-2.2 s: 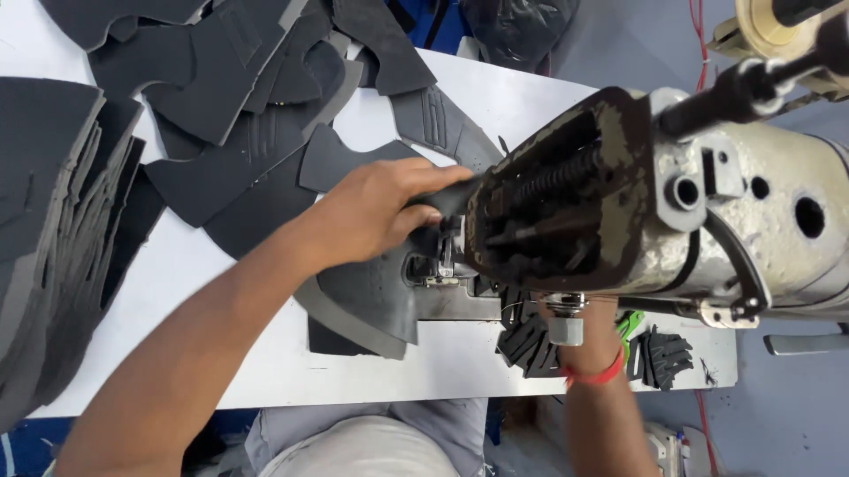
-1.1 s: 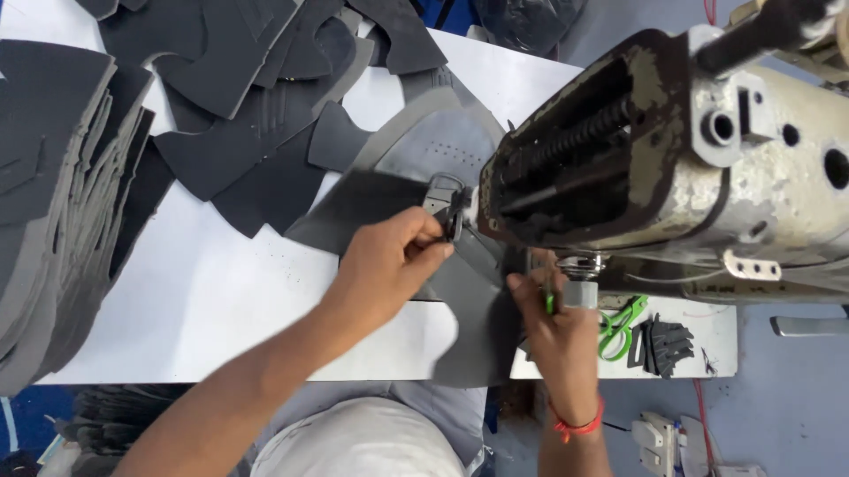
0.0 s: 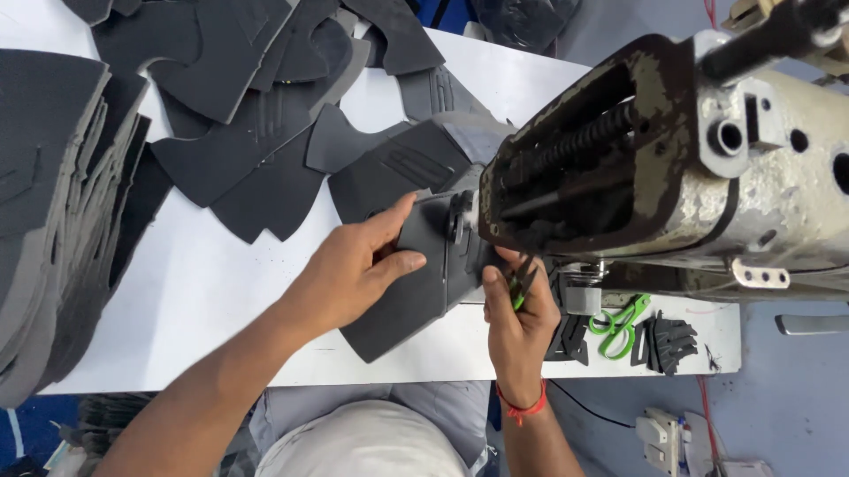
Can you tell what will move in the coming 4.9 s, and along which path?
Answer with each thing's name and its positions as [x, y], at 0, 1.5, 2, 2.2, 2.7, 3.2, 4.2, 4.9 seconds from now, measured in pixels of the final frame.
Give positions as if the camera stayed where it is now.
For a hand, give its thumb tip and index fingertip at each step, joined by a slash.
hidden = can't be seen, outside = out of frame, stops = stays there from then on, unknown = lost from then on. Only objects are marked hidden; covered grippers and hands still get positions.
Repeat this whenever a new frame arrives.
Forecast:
dark grey shoe upper: [424, 212] [436, 142] stops
dark grey shoe upper: [32, 179] [32, 179] [127, 296] [173, 353] outside [460, 402] [457, 379] [449, 384]
green thread snips: [521, 288] hidden [593, 251] [593, 261] [647, 338] [632, 414] [503, 378] [507, 376]
small black slotted strip: hidden hidden hidden hidden [613, 302] [575, 380] [458, 350] [453, 352]
left hand: [421, 261]/[413, 195] [7, 223]/outside unknown
right hand: [489, 270]/[496, 249] [570, 213]/[563, 206] [568, 239]/[571, 231] [560, 257]/[560, 255] [605, 322]/[608, 322] [588, 395]/[605, 371] [469, 375]/[479, 351] [464, 377]/[477, 364]

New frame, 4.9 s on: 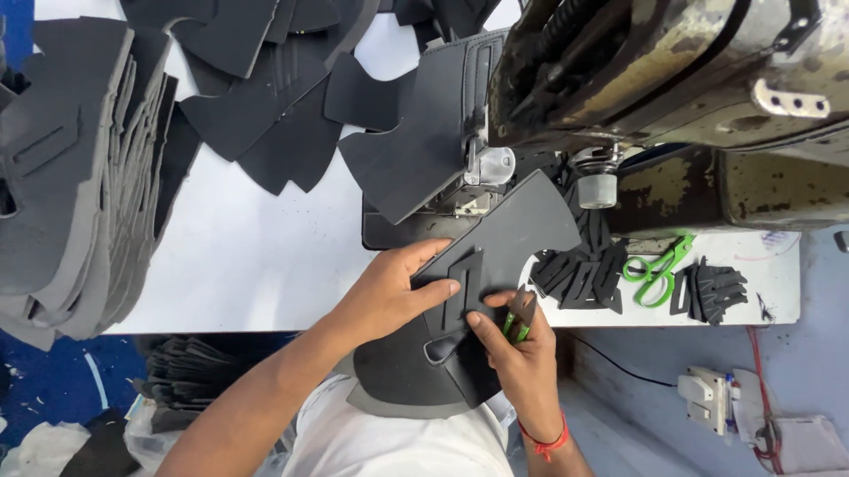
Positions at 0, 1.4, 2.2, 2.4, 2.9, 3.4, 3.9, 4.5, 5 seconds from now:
dark grey shoe upper: [444, 86] [444, 86] [444, 86] [444, 86] [444, 86] [444, 86] [444, 86] [444, 86] [337, 126]
dark grey shoe upper: [451, 311] [439, 281] [414, 219] [419, 209] [417, 203] [422, 179] [447, 152] [445, 141] [431, 167]
green thread snips: [519, 318] [512, 303] [508, 238] [507, 226] [510, 228] [513, 200] [667, 309] [465, 371] [465, 377]
small black slotted strip: [462, 291] [451, 271] [433, 213] [436, 202] [437, 186] [442, 142] [418, 134] [411, 112] [388, 145]
left hand: [454, 288]/[455, 245] [458, 236]/[448, 220] [447, 167]/[429, 172] [446, 159]/[436, 154] [463, 179]/[437, 125] [451, 167]/[445, 93] [442, 163]/[405, 112] [432, 134]/[403, 86] [314, 76]/[316, 76]
right hand: [474, 319]/[487, 307] [468, 299]/[470, 261] [462, 232]/[462, 201] [462, 220]/[457, 200] [465, 222]/[486, 222] [474, 181]/[492, 183] [616, 263]/[635, 271] [422, 371]/[430, 358] [423, 376]/[425, 367]

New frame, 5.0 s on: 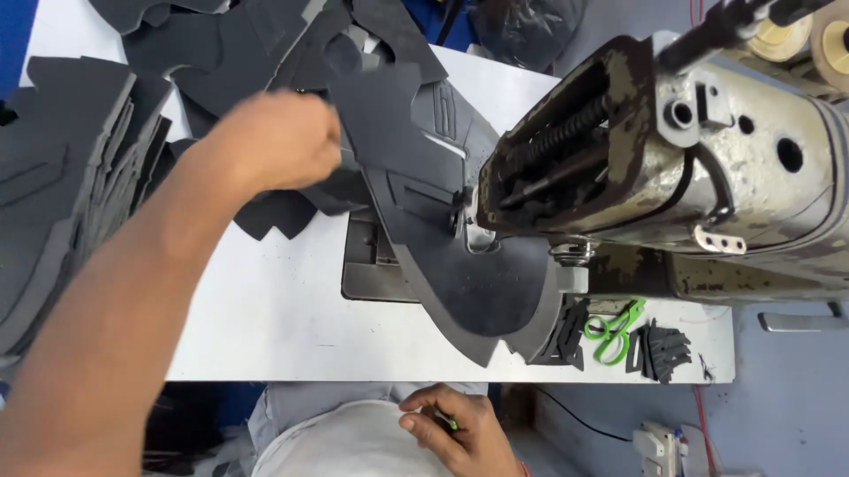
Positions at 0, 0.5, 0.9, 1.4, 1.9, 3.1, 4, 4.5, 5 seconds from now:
dark grey shoe upper: [334, 179] [325, 195] [331, 281] [327, 269] [252, 94] [277, 44] stops
dark grey shoe upper: [444, 225] [444, 225] [444, 225] [444, 225] [444, 225] [427, 226] [412, 251] [404, 272] [416, 248]
green thread snips: [446, 420] [407, 345] [378, 288] [360, 293] [404, 352] [500, 271] [475, 300] [507, 289] [509, 270]
left hand: [325, 143]/[325, 140] [361, 229]/[375, 200] [333, 273]/[320, 202] [323, 285]/[321, 213] [366, 175]/[360, 130] [440, 240]/[423, 167] [417, 231]/[399, 153] [425, 275]/[416, 214] [430, 243]/[418, 186]
right hand: [407, 420]/[408, 411] [437, 357]/[416, 358] [372, 298]/[376, 294] [367, 260]/[350, 275] [379, 346]/[387, 307] [471, 255]/[475, 257] [441, 300]/[469, 249] [475, 285]/[491, 251] [480, 257]/[484, 253]

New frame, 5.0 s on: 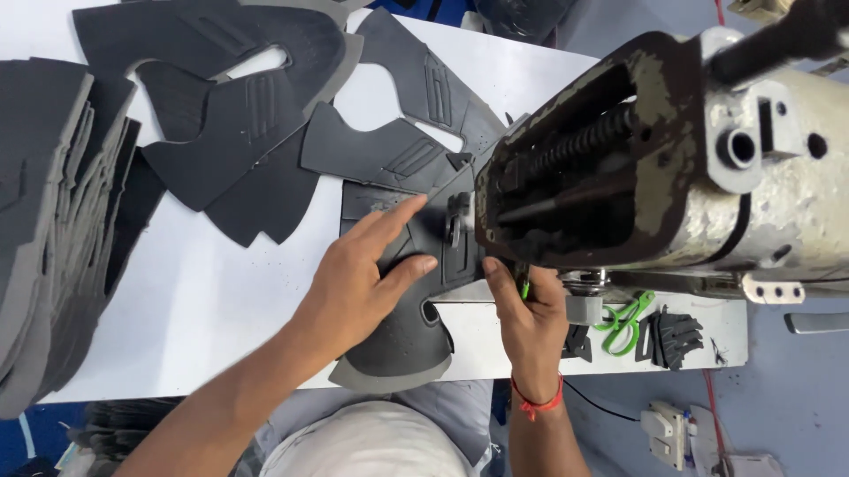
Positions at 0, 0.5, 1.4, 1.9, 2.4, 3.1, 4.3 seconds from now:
dark grey shoe upper: [418, 272] [414, 247] [444, 225] [435, 234] [407, 233] [425, 186] [439, 162]
dark grey shoe upper: [26, 192] [26, 192] [26, 192] [26, 192] [26, 192] [26, 192] outside
green thread snips: [523, 281] [537, 282] [563, 285] [507, 324] [516, 302] [547, 275] hidden
left hand: [433, 262]/[418, 195] [435, 223]/[442, 151] [454, 279]/[442, 254] [433, 243]/[435, 237] [421, 284]/[419, 215] [427, 215]/[429, 145] outside
right hand: [490, 266]/[495, 262] [505, 265]/[495, 244] [525, 274]/[533, 270] [470, 316]/[485, 278] [484, 295]/[492, 266] [529, 256]/[518, 275] [540, 214]/[539, 187]

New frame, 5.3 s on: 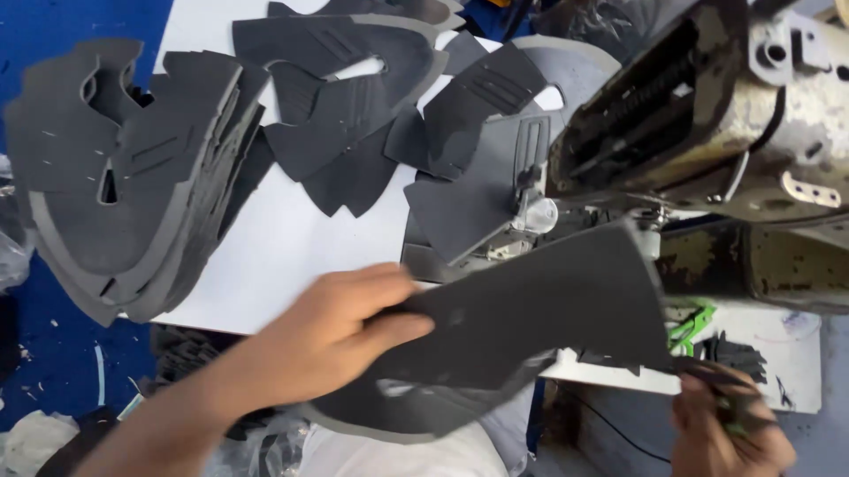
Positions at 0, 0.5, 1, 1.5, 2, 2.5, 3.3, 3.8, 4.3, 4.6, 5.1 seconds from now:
dark grey shoe upper: [478, 338] [513, 344] [505, 344] [500, 348] [502, 347] [498, 331] [480, 276] [478, 259] [473, 250] [477, 243] [497, 224]
green thread snips: [736, 413] [574, 395] [559, 378] [594, 369] [558, 370] [553, 353] [555, 306] [561, 271] [556, 268] [562, 253] [578, 251]
small black slotted strip: [670, 364] [511, 344] [506, 331] [502, 332] [499, 333] [497, 319] [486, 277] [491, 250] [492, 235] [496, 221] [503, 184]
left hand: [424, 327]/[406, 311] [513, 313]/[515, 308] [514, 332]/[520, 305] [509, 331]/[514, 314] [513, 330]/[517, 308] [516, 297]/[505, 276] [511, 230]/[502, 230] [509, 212]/[504, 205] [519, 221]/[497, 178] [519, 218]/[506, 166] [506, 201]/[515, 161]
right hand: [690, 379]/[691, 383] [539, 377]/[557, 351] [521, 366]/[539, 336] [565, 352]/[560, 339] [528, 361]/[522, 340] [517, 346]/[519, 319] [511, 297]/[516, 268] [517, 262]/[517, 249] [516, 260]/[539, 254] [523, 243]/[545, 240] [557, 234]/[559, 238]

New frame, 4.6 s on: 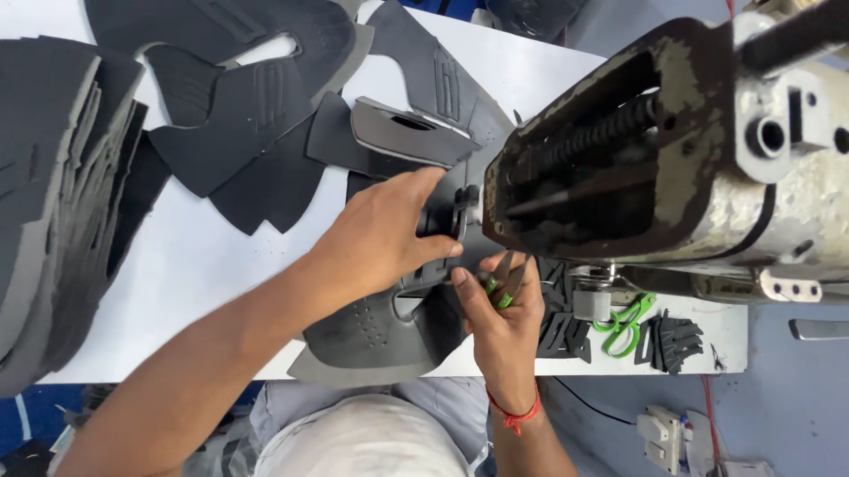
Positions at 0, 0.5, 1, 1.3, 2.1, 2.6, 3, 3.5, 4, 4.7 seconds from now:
dark grey shoe upper: [405, 133] [405, 133] [405, 133] [405, 133] [322, 137] [286, 93] [221, 167] [273, 128] [313, 151] [313, 151]
dark grey shoe upper: [411, 272] [432, 245] [447, 234] [447, 232] [441, 229] [441, 229] [441, 229] [441, 229] [429, 278] [434, 273]
green thread snips: [504, 282] [523, 272] [536, 451] [455, 442] [452, 432] [429, 360] [338, 258] [419, 298] [497, 337] [521, 297]
small black slotted strip: [432, 241] [438, 197] [423, 204] [422, 199] [427, 210] [427, 210] [427, 210] hidden hidden hidden
left hand: [454, 248]/[438, 183] [437, 235]/[447, 180] [434, 234]/[419, 190] [432, 232]/[426, 191] [357, 164]/[358, 163] [318, 192]/[328, 165] [292, 237]/[295, 225] [219, 182]/[226, 133] [444, 270]/[437, 193] [461, 288]/[447, 214]
right hand: [461, 273]/[485, 268] [499, 254]/[502, 256] [490, 435]/[501, 426] [413, 441]/[422, 431] [410, 431]/[418, 424] [428, 369]/[408, 369] [336, 272]/[328, 277] [335, 297]/[324, 299] [469, 312]/[498, 265] [487, 284]/[502, 248]

